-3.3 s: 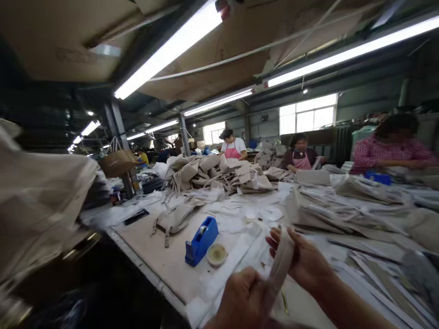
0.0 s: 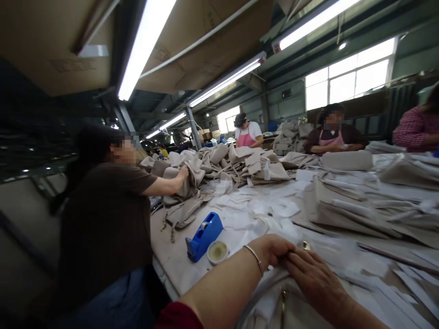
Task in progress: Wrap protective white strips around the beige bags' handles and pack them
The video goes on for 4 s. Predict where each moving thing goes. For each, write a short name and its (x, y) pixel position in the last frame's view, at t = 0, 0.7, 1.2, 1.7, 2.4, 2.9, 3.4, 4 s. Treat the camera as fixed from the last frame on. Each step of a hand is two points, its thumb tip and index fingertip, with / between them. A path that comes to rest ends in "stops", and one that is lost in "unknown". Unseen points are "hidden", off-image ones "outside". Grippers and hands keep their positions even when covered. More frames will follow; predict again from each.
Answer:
long white protective sleeve: (264, 288) (262, 286) (251, 295) (247, 315) outside (239, 300) (254, 281) (241, 327)
right hand: (300, 269)/(280, 261) (302, 258)/(291, 251) (305, 260)/(283, 242) (293, 265)/(273, 250) (282, 274)/(263, 251) (228, 288)/(234, 284) (264, 245)/(267, 244) (254, 259)/(256, 257)

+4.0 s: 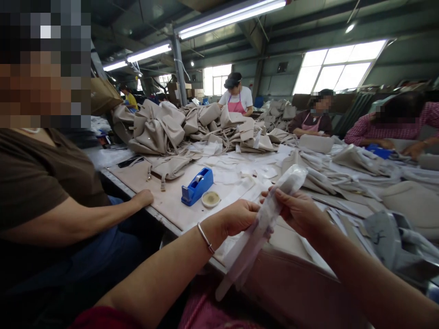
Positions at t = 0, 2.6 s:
long white protective sleeve: (261, 228) (342, 15)
right hand: (276, 188)/(271, 189) (346, 118)/(308, 104)

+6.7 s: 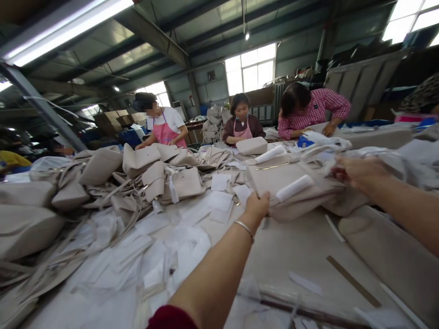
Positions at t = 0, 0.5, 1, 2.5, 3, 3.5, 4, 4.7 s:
beige bag with gold zipper: (295, 187) (288, 192) (282, 194) stops
beige bag with gold zipper: hidden hidden hidden hidden hidden (82, 278) outside outside
small white wrapping sheet: hidden hidden hidden (241, 202) (212, 233) hidden hidden hidden
left hand: (270, 194)/(265, 194) (255, 200)/(256, 199) (236, 196)/(230, 191) unknown

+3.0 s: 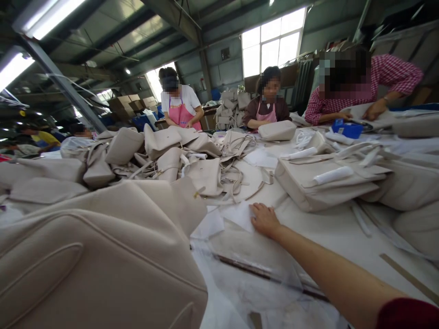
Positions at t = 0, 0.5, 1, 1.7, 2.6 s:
beige bag with gold zipper: hidden (135, 247) outside outside outside
right hand: (254, 217)/(249, 206) (221, 290)/(215, 284) unknown

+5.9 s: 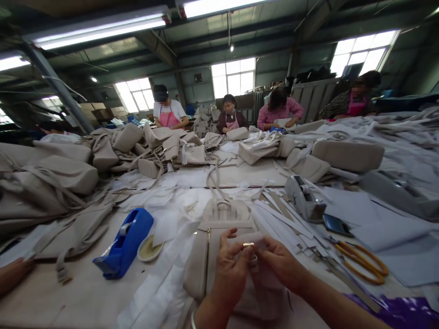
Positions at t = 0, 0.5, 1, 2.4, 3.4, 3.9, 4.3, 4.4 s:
small white wrapping sheet: (248, 243) (254, 242) (266, 257) (273, 262) (279, 264) (282, 266) (279, 256) (282, 257)
small piece of clear tape: hidden hidden hidden hidden (317, 193) (324, 205) (297, 236) (284, 253)
left hand: (250, 247)/(254, 251) (257, 240)/(235, 218) (268, 248)/(273, 244) (284, 275)/(283, 263) unknown
right hand: (255, 248)/(247, 241) (259, 250)/(252, 246) (265, 246)/(265, 251) (276, 263)/(277, 264) (317, 187)/(318, 194) (326, 214)/(326, 218) (302, 239)/(306, 251) (287, 256)/(298, 274)

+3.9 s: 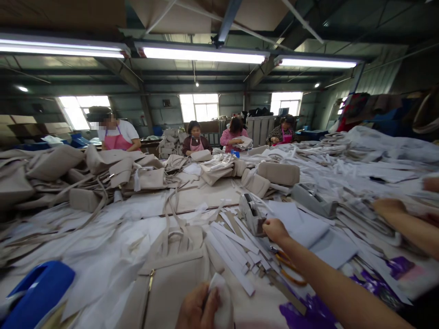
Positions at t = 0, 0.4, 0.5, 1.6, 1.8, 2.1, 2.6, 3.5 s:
small white wrapping sheet: (220, 297) (218, 287) (219, 287) (211, 292) (204, 293) (197, 308) (212, 305) (220, 294)
small piece of clear tape: (263, 220) (234, 258) (218, 281) hidden hidden hidden hidden hidden
left hand: (215, 289)/(218, 304) (217, 290)/(220, 301) (219, 293)/(222, 301) (213, 288)/(221, 290) (206, 285)/(216, 288) (198, 283)/(209, 286) (206, 304)/(219, 319) (218, 304)/(222, 309)
right hand: (266, 228)/(265, 232) (237, 260)/(242, 272) (220, 285)/(229, 303) (215, 283)/(216, 282) (208, 278)/(217, 292) (205, 280)/(208, 289) (217, 269)/(222, 280) (219, 296)/(218, 300)

